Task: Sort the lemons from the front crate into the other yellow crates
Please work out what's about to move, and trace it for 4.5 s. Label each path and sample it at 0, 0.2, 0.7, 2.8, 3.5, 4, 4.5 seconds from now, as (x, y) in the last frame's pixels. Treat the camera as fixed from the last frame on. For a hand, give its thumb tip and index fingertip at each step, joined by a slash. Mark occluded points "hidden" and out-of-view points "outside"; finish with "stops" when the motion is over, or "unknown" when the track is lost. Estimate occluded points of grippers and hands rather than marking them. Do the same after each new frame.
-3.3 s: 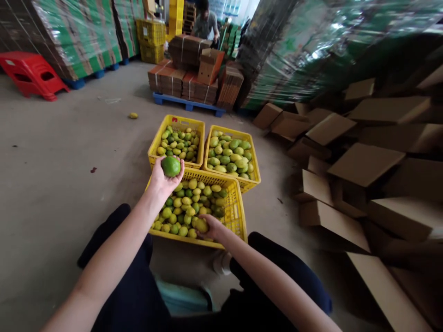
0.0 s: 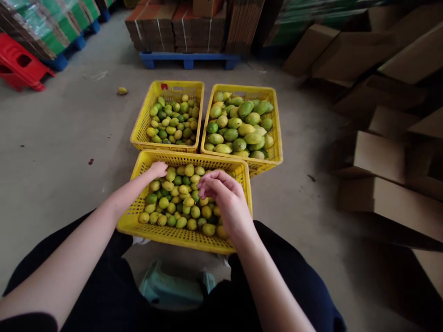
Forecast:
large yellow lemon: hidden hidden hidden (266, 211) (248, 262) (235, 260) (201, 190)
teal plastic stool: (176, 287) (176, 287) (176, 287) hidden hidden outside outside
left hand: (167, 175)/(167, 170) (161, 178)/(161, 167) (166, 185)/(163, 174) unknown
right hand: (204, 177)/(203, 183) (202, 179)/(201, 185) (200, 182)/(198, 186) (266, 213)/(267, 208) (253, 258)/(242, 251) (216, 252)/(240, 253) (191, 190)/(203, 185)

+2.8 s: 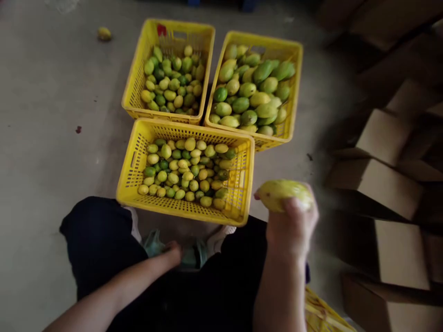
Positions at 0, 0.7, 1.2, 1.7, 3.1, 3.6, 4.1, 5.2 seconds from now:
large yellow lemon: (284, 195) (259, 243) (242, 237) (205, 166) (205, 157) (189, 162) (162, 228) (195, 150)
right hand: (287, 197)/(282, 190) (267, 241)/(251, 230) (224, 230)/(245, 229) (194, 166)/(206, 162) (199, 159)/(206, 154) (182, 163)/(189, 151) (165, 228)/(160, 223) (189, 154)/(197, 142)

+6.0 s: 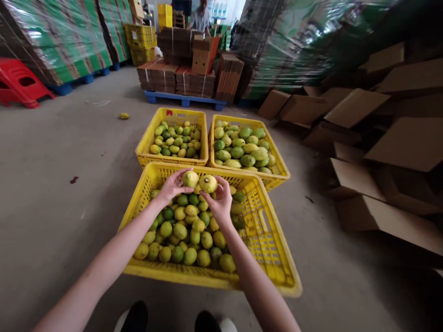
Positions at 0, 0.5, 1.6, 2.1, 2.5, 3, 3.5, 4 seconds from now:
large yellow lemon: (208, 184) (207, 184) (213, 191) (216, 201) (214, 179) (214, 182) (195, 179) (183, 181)
yellow-green pointed lemon: (190, 179) (190, 180) (178, 186) (182, 197) (188, 178) (190, 184) (183, 190) (209, 182)
left hand: (194, 190)/(193, 170) (194, 190)/(192, 170) (177, 174)/(182, 174) (187, 177)/(188, 188) (185, 167)/(192, 161) (187, 175)/(188, 165) (191, 178)/(197, 173) (180, 169)/(181, 169)
right hand: (201, 189)/(213, 178) (201, 191)/(211, 179) (221, 180)/(209, 182) (217, 183)/(211, 191) (220, 168)/(213, 171) (229, 173)/(217, 170) (173, 196)/(182, 178) (200, 185)/(215, 174)

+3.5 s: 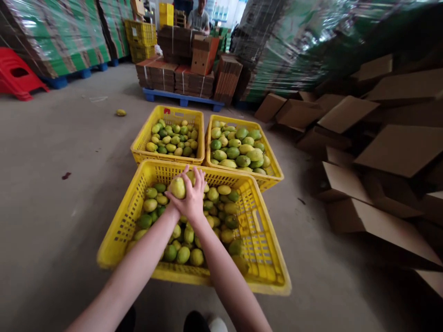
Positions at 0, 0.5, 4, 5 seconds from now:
large yellow lemon: (190, 177) (178, 179) (150, 206) hidden
yellow-green pointed lemon: (177, 187) (204, 180) hidden (231, 189)
left hand: (186, 176)/(192, 171) (175, 166)/(176, 167) (162, 206)/(163, 200) (164, 209)/(165, 206)
right hand: (166, 194)/(176, 176) (195, 183)/(210, 172) unknown

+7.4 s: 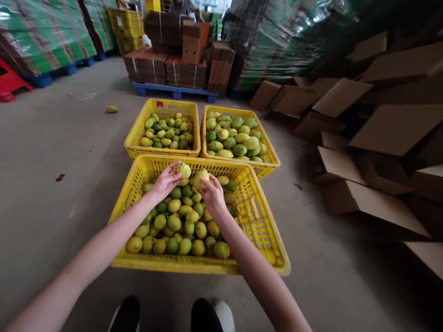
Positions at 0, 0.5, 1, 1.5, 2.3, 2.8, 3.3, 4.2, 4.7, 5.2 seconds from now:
yellow-green pointed lemon: (201, 180) (205, 183) (205, 190) (214, 186) (221, 180) (245, 166) (265, 156) stops
small yellow lemon: (183, 171) (177, 179) (179, 185) (187, 211) hidden hidden hidden hidden hidden hidden
oval yellow lemon: hidden hidden hidden hidden hidden hidden hidden (213, 191) (203, 197) (224, 183)
left hand: (182, 175)/(179, 163) (178, 168)/(186, 169) (182, 173)/(187, 184) (195, 208)/(193, 207) (170, 197)/(171, 198) (174, 199)/(174, 202) (157, 191)/(155, 187) (160, 199)/(160, 195) (161, 204)/(160, 201) (162, 203)/(163, 200)
right hand: (202, 178)/(207, 176) (212, 173)/(201, 176) (208, 176)/(202, 182) (221, 174)/(213, 177) (231, 179)/(226, 176) unknown

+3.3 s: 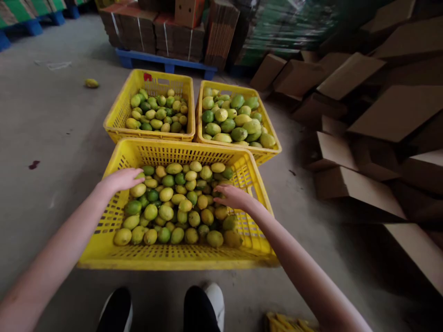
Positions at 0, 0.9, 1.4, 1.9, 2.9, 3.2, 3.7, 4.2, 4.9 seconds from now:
oval yellow lemon: hidden (208, 179) (196, 187) (221, 171) (228, 181) (228, 182) (221, 183) (214, 182) (202, 176)
pale yellow-green lemon: hidden hidden hidden hidden hidden hidden hidden (156, 165) (174, 172)
left hand: (146, 180)/(145, 175) (150, 188)/(151, 184) (151, 194)/(151, 190) (152, 193)/(154, 188) (146, 180)/(147, 181) (147, 180)/(147, 178) (145, 179)/(147, 178) (148, 164)/(166, 156) (174, 151)/(180, 159)
right hand: (213, 198)/(214, 195) (209, 188)/(209, 178) (199, 195)/(193, 183) (231, 169)/(221, 165) (232, 173)/(227, 169) (231, 174)/(223, 170) (225, 173)/(219, 172) (216, 172)/(214, 170) (209, 159)/(201, 164)

